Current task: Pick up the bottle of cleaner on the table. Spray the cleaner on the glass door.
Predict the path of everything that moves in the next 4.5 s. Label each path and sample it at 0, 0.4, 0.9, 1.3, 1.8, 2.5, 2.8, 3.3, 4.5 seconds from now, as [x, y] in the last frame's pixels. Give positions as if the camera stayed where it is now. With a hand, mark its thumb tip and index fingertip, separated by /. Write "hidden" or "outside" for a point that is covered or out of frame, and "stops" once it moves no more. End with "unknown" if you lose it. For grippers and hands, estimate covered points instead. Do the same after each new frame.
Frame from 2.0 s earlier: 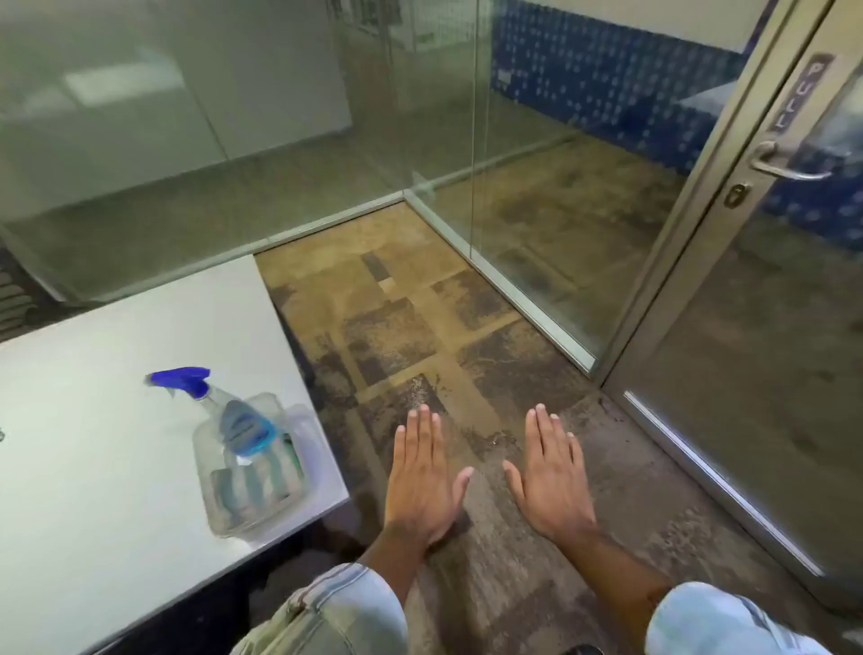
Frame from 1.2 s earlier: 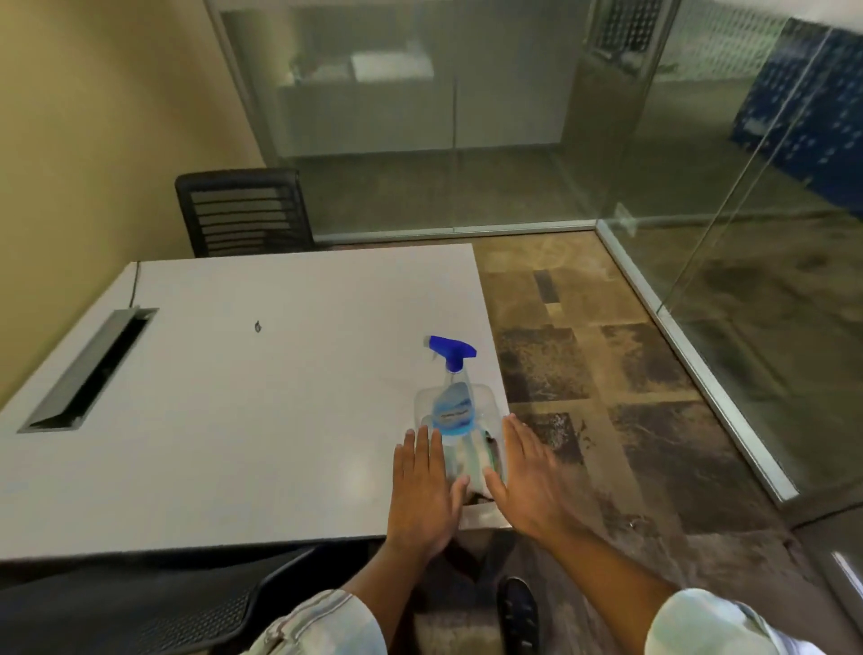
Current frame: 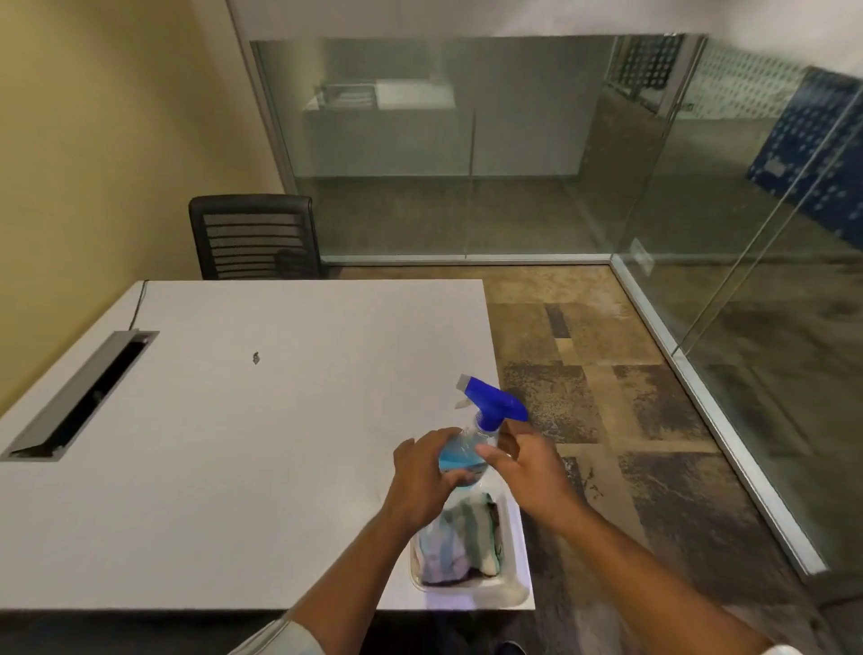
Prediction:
spray bottle with blue trigger head: [473, 440] [556, 495] outside outside hidden hidden hidden hidden hidden
left hand: [475, 469]/[460, 436] [549, 529]/[547, 477] outside outside unknown
right hand: [480, 446]/[488, 429] [550, 481]/[560, 465] outside outside unknown

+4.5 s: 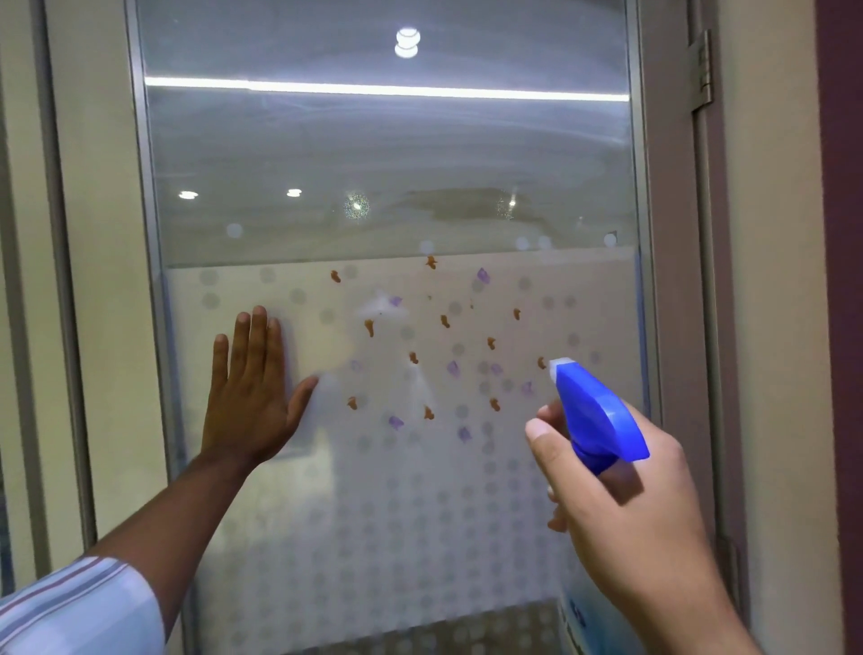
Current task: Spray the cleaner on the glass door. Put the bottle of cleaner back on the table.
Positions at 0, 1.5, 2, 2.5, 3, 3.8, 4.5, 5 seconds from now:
spray bottle with blue trigger head: [596, 527] outside hidden hidden hidden hidden hidden hidden
left hand: [308, 377]/[265, 321] outside/[261, 576] unknown
right hand: [528, 437]/[535, 432] outside unknown

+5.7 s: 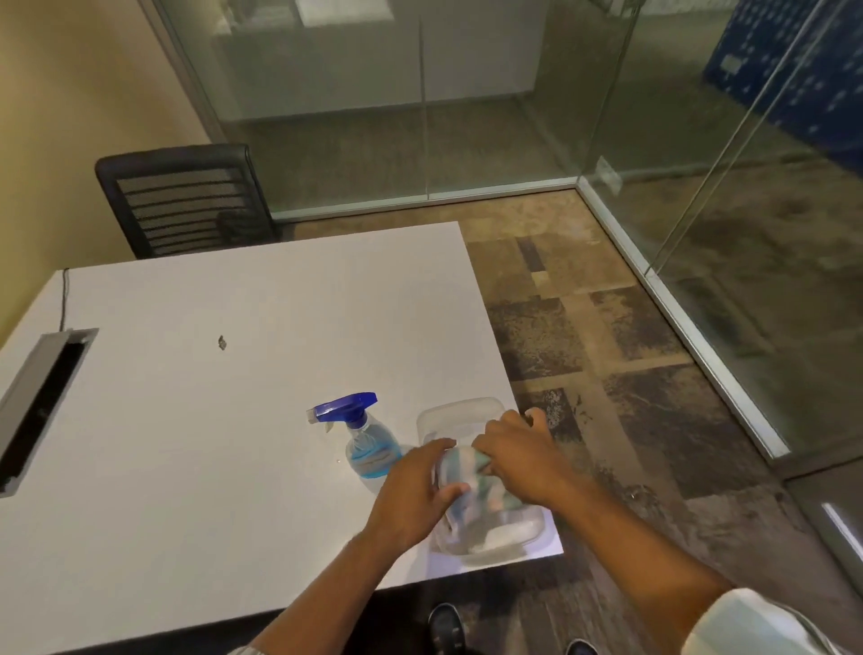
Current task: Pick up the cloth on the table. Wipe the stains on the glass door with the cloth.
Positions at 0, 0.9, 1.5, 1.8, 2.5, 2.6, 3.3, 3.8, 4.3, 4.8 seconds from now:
teal and white striped cloth: [477, 485] [851, 486] outside outside hidden hidden hidden hidden hidden hidden
left hand: [469, 477]/[456, 443] outside outside outside unknown
right hand: [497, 458]/[481, 458] outside outside outside unknown

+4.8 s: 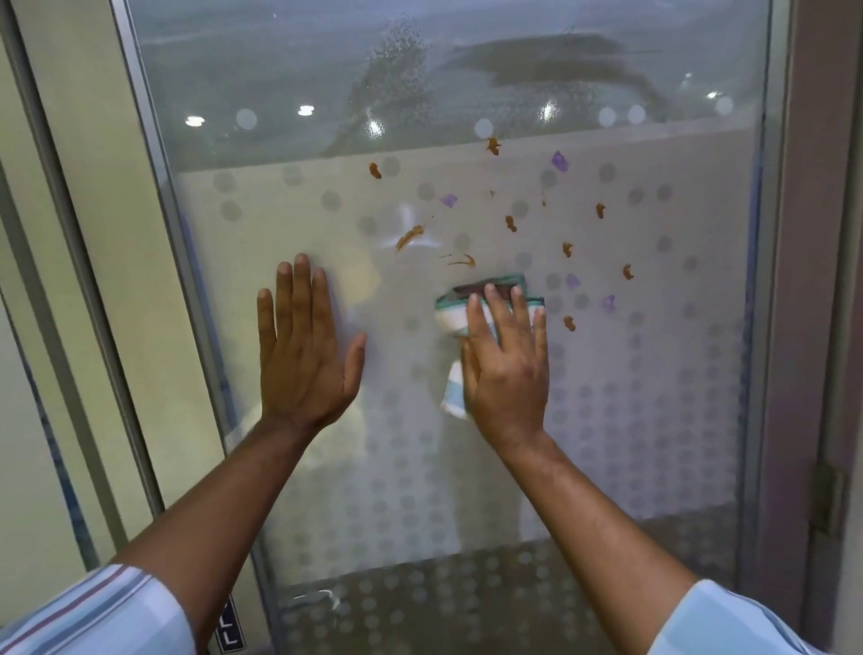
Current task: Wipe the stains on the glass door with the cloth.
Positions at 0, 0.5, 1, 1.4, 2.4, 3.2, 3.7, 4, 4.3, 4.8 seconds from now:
teal and white striped cloth: [483, 331] [498, 359] [495, 382] [511, 318] [560, 360] [625, 309] [585, 332] [621, 224] [582, 240] [586, 166]
left hand: [351, 327]/[305, 268] [354, 330]/[306, 272] [353, 332]/[306, 273] [355, 331]/[308, 272] [366, 338]/[324, 280] stops
right hand: [480, 333]/[485, 298] [508, 359]/[505, 325] [503, 395]/[493, 358] [504, 319]/[507, 284] [561, 367]/[558, 329] [628, 311]/[633, 270] [585, 330]/[588, 288] [621, 213]/[644, 178] [583, 251]/[592, 199] [594, 161]/[603, 111]

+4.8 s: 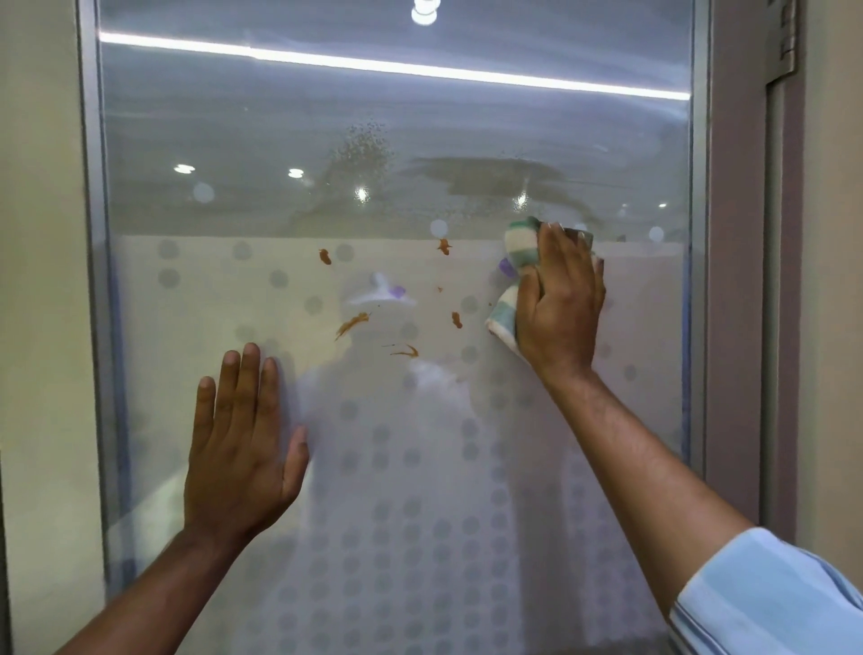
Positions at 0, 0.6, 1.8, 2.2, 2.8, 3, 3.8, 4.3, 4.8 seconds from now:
teal and white striped cloth: [531, 274] [520, 269] [481, 327] [476, 410] [392, 412] [455, 390] [479, 321] [400, 285] [415, 259]
left hand: [296, 426]/[260, 360] [268, 371]/[228, 302] stops
right hand: [538, 271]/[548, 228] [519, 268]/[527, 220] [474, 328]/[495, 281] [476, 418]/[482, 370] [398, 421]/[390, 377] [462, 399]/[462, 353] [484, 326]/[495, 281] [399, 303]/[401, 249] [409, 254]/[429, 206]

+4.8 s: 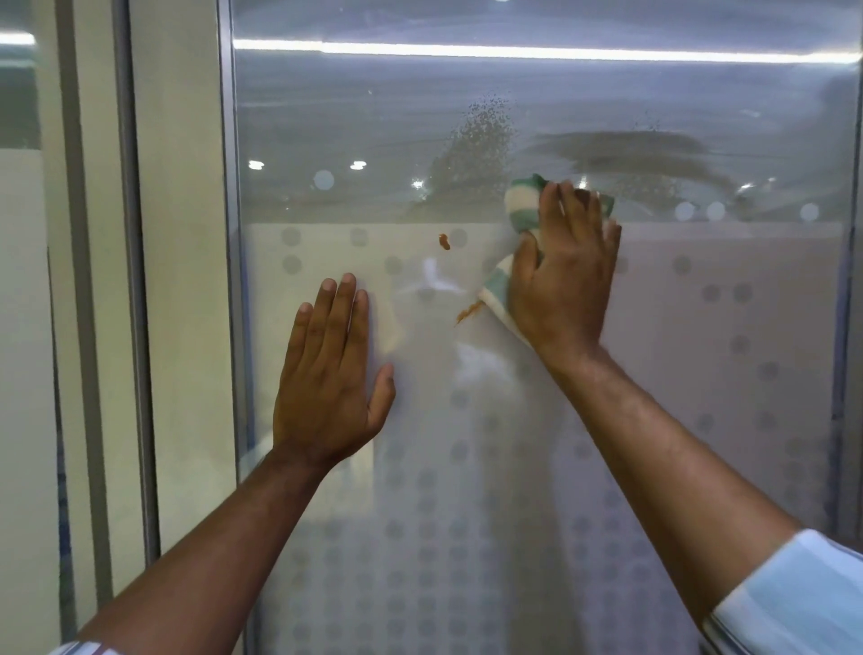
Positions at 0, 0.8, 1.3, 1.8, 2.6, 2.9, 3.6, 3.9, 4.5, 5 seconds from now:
teal and white striped cloth: [538, 243] [496, 228] [474, 356] [406, 268] [490, 319] [379, 372] [647, 383] [732, 433] [587, 471] [388, 487]
left hand: [382, 358]/[348, 291] [383, 359]/[350, 291] [335, 342]/[303, 271] [313, 344]/[285, 277] [295, 349]/[285, 278] [295, 349]/[285, 279] [306, 368]/[287, 302] stops
right hand: [533, 238]/[555, 186] [487, 231]/[516, 179] [481, 364]/[485, 305] [392, 276]/[405, 220] [475, 324]/[507, 275] [369, 404]/[376, 346] [654, 406]/[658, 348] [728, 448]/[755, 395] [568, 494]/[592, 443] [378, 516]/[382, 456]

